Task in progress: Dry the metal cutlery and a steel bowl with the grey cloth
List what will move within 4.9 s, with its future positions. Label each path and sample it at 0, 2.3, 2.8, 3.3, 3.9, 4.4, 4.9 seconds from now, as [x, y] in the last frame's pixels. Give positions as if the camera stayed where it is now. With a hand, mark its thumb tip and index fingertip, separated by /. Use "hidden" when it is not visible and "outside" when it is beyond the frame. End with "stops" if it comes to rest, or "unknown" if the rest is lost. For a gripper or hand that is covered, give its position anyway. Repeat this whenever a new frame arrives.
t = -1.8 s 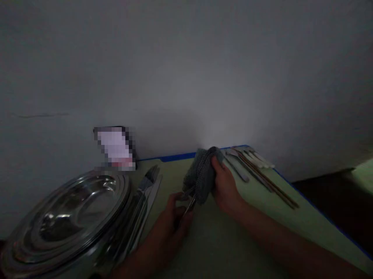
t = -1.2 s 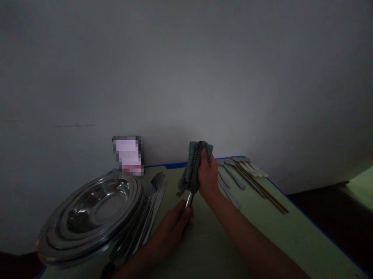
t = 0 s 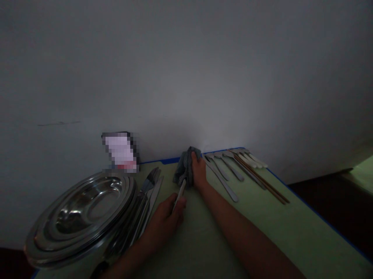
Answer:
steel table knife: [184, 184] [185, 190] [188, 189] [187, 190] [189, 189] stops
left hand: [186, 197]/[185, 210] [186, 203]/[189, 199] [186, 208]/[191, 206] [187, 212]/[192, 208] [193, 223]/[195, 211] [193, 220]/[195, 214] [192, 231]/[187, 232]

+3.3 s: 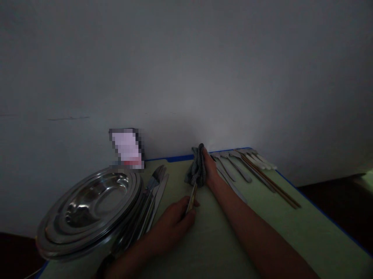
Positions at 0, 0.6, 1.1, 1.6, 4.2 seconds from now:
left hand: [194, 211]/[199, 207] [200, 222]/[202, 210] [201, 219]/[202, 213] [199, 230]/[194, 231] [193, 205]/[199, 209]

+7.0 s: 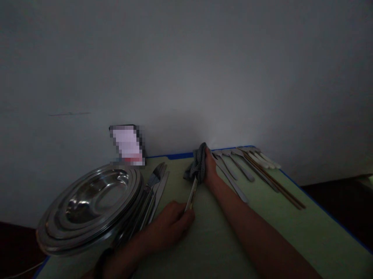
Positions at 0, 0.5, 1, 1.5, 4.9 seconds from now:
grey cloth: [189, 171] [188, 174] [193, 167] [184, 177] [200, 163]
steel table knife: [195, 184] [182, 181] [194, 187] [181, 183] [193, 185]
left hand: [194, 210]/[186, 227] [187, 197]/[186, 216] [198, 219]/[193, 235] [187, 203]/[186, 214] [194, 203]/[186, 224]

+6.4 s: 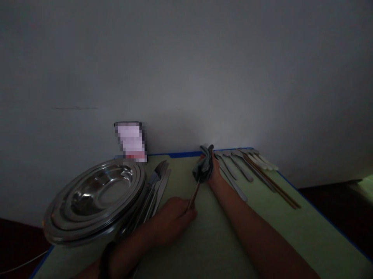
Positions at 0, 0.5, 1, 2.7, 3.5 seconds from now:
grey cloth: [204, 164] [195, 157] [190, 159] [188, 161] hidden
steel table knife: [198, 185] [191, 179] [186, 181] [188, 183] [190, 184]
left hand: [197, 209]/[190, 224] [191, 199]/[186, 210] [191, 195]/[185, 209] [193, 195]/[186, 215] [194, 195]/[187, 215]
right hand: [211, 145]/[206, 156] [198, 147]/[196, 150] [192, 153]/[191, 153] [187, 152]/[185, 153] unknown

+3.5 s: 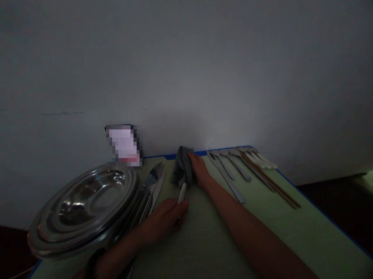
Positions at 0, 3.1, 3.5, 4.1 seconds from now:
grey cloth: hidden hidden [187, 170] [187, 177]
left hand: [188, 200]/[181, 221] [186, 195]/[188, 208] [183, 195]/[181, 212] [192, 206]/[186, 227]

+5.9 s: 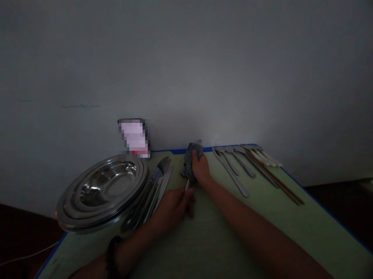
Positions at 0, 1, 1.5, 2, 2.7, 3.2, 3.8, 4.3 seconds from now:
grey cloth: [191, 160] [188, 168] [192, 156] [195, 148] [193, 175] stops
steel table knife: [189, 179] [189, 169] [189, 178] [191, 169] [187, 158] [205, 155] [214, 162] [219, 163]
left hand: [193, 188]/[193, 205] [192, 187]/[190, 206] [192, 188]/[191, 205] [192, 186]/[194, 197] [183, 177]/[188, 190] [195, 193]/[194, 200] [196, 203]/[204, 187] [197, 203]/[204, 188]
right hand: [193, 150]/[193, 156] [191, 158]/[189, 160] unknown

